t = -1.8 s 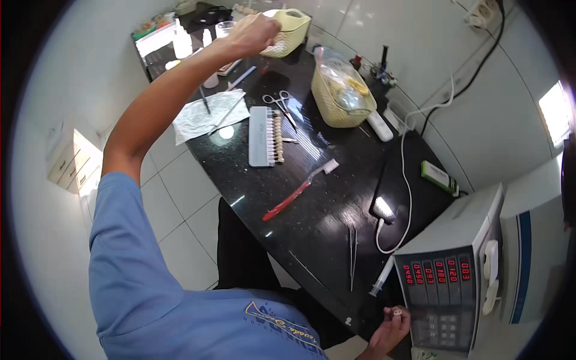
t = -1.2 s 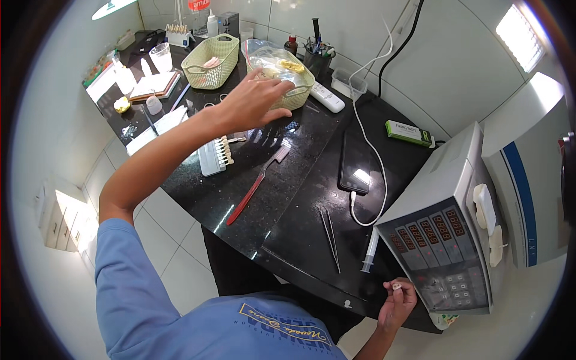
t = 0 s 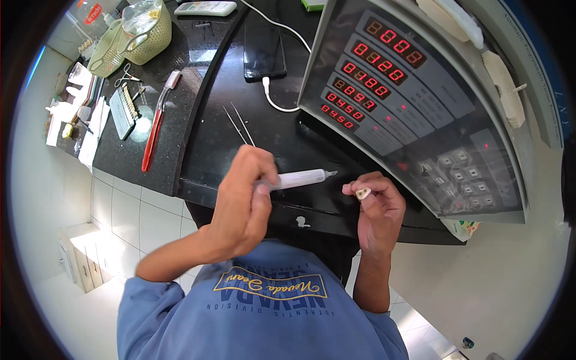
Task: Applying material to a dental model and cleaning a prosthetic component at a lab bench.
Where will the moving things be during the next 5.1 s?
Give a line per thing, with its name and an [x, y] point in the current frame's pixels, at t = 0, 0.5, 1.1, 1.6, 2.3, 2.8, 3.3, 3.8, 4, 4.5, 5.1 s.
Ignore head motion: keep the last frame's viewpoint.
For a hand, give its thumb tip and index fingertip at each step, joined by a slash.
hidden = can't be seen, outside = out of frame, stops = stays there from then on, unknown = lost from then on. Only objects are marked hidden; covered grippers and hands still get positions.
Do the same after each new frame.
white paste syringe: [292, 180] [276, 172] [223, 156] hidden hidden hidden [244, 143] [199, 147] [185, 149] [214, 107] [224, 128]
small clear syringe cap: [331, 174] [314, 171] [306, 148] hidden hidden hidden hidden hidden hidden [260, 133] [260, 133]
small dental bridge prosthesis: [363, 193] [368, 189] [366, 190] [368, 190] [367, 190] [366, 190] [367, 192] [368, 191] [369, 192] [362, 183] [353, 183]
left hand: [272, 188]/[274, 179] [268, 172]/[261, 167] [294, 161]/[296, 147] [285, 146]/[282, 156] [272, 133]/[273, 136] [278, 133]/[277, 134] [274, 136]/[267, 139] [264, 124]/[265, 121] [263, 129]/[266, 119] [215, 123]/[227, 78] [232, 133]/[235, 107]
right hand: [361, 195]/[359, 187] [369, 192]/[366, 184] [369, 193]/[366, 186] [372, 192]/[364, 185] [370, 192]/[364, 186] [369, 192]/[363, 186] [370, 194]/[364, 187] [371, 193]/[364, 186] [372, 194]/[365, 187] [366, 184]/[360, 178] [356, 188]/[351, 180]

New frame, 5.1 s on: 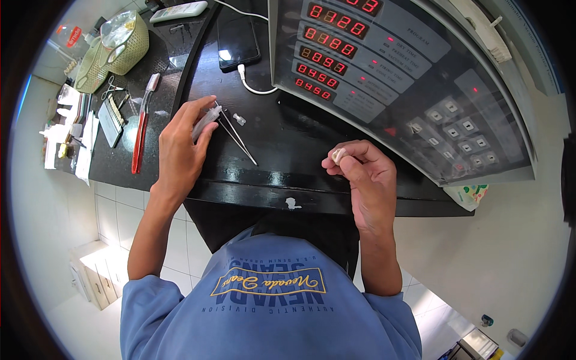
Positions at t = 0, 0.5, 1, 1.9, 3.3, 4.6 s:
white paste syringe: [205, 121] [194, 128] [191, 129] [235, 172] [231, 167] [236, 170]
small dental bridge prosthesis: [338, 156] [336, 158] [333, 167] [325, 170] [319, 174] [317, 176]
left hand: [212, 124]/[212, 98] [183, 150]/[180, 128] [186, 150]/[175, 135] [203, 175]/[208, 171] [213, 166]/[225, 163] [213, 170]/[228, 167]
right hand: [341, 160]/[336, 152] [336, 163]/[335, 156] [330, 173]/[331, 166] [322, 176]/[324, 168] [318, 179]/[318, 170] [315, 181]/[316, 172]

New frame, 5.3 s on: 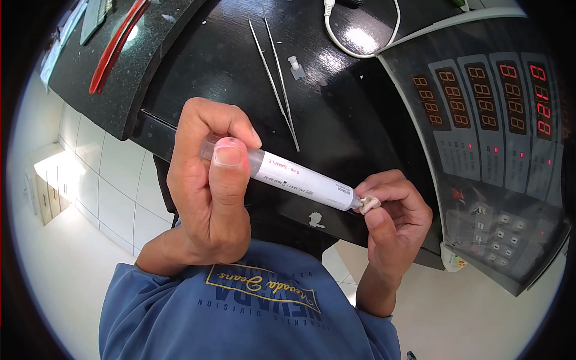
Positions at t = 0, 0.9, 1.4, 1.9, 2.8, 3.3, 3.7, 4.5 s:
white paste syringe: [281, 174] [280, 178] [279, 184] [254, 124] [234, 37] stops
small dental bridge prosthesis: [369, 204] [368, 206] [367, 205] [387, 203] [274, 125] [193, 165] [181, 184] [186, 128]
left hand: [223, 142]/[250, 138] [229, 152]/[247, 142] [229, 167]/[244, 148] [208, 121]/[210, 109] [244, 170]/[270, 87] [187, 192]/[193, 146] [177, 210]/[179, 165] [177, 169]/[195, 115]
right hand: [364, 212]/[366, 197] [363, 214]/[366, 197] [362, 215]/[365, 198] [394, 213]/[382, 198] [284, 133]/[268, 125] [197, 175]/[194, 158] [185, 196]/[183, 177] [193, 137]/[192, 123]

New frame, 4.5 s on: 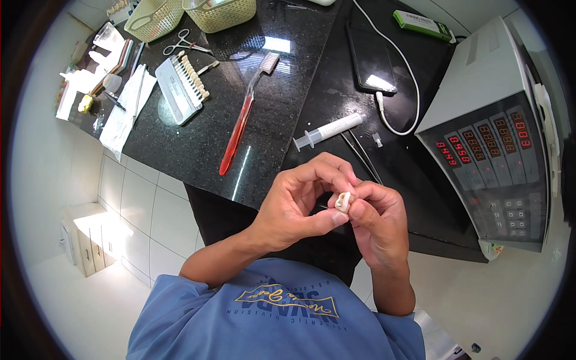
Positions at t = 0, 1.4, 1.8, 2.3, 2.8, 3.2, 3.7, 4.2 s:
small dental bridge prosthesis: [344, 202] [318, 179] [316, 175] [270, 210] [145, 176] [136, 168] [161, 160] [179, 140]
metal scalpel: [140, 92] [140, 92] [140, 92] [140, 92] [140, 92] [130, 100] [233, 57] [206, 201]
left hand: [346, 223]/[350, 194] [310, 197]/[329, 178] [302, 194]/[327, 175] [255, 234]/[285, 202] [139, 188]/[153, 172] [128, 180]/[144, 169] [148, 173]/[173, 155] [175, 161]/[189, 129]
right hand: [351, 206]/[342, 198] [356, 197]/[341, 202] [345, 207]/[339, 206] [394, 171]/[370, 184] [146, 87]/[144, 86] [137, 88]/[129, 87] [203, 63]/[254, 15] [201, 195]/[212, 159]

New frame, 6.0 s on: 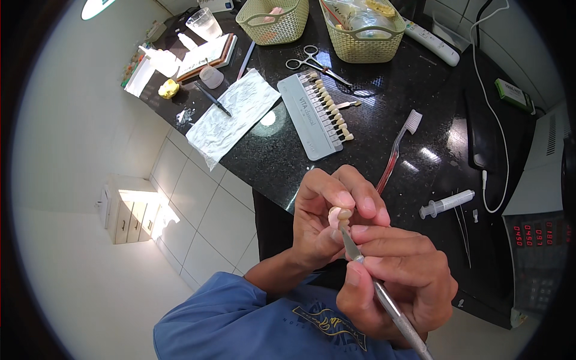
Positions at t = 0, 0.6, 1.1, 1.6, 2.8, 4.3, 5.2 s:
small dental bridge prosthesis: hidden hidden [339, 218] hidden [333, 237] [342, 244] [322, 215]
metal scalpel: [385, 297] [386, 298] [384, 298] [380, 300] [368, 321] [369, 324] [405, 142]
right hand: [352, 261]/[376, 255] [350, 261]/[374, 256] [348, 260]/[373, 254] [346, 263]/[371, 255] [344, 294]/[373, 285] [353, 297]/[377, 285] [403, 178]/[414, 142]

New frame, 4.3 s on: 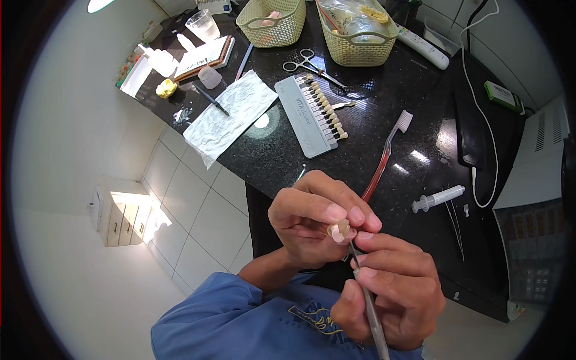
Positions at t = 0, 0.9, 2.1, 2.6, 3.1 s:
small dental bridge prosthesis: [339, 231] [320, 205] [381, 223] [536, 291] hidden
metal scalpel: [370, 306] [394, 141] [380, 140] stops
left hand: [353, 240]/[330, 209] [308, 222]/[330, 194] [368, 272]/[374, 163] [353, 248]/[350, 186] unknown
right hand: [351, 283]/[374, 267] [392, 175]/[402, 141] [394, 226]/[390, 212] unknown

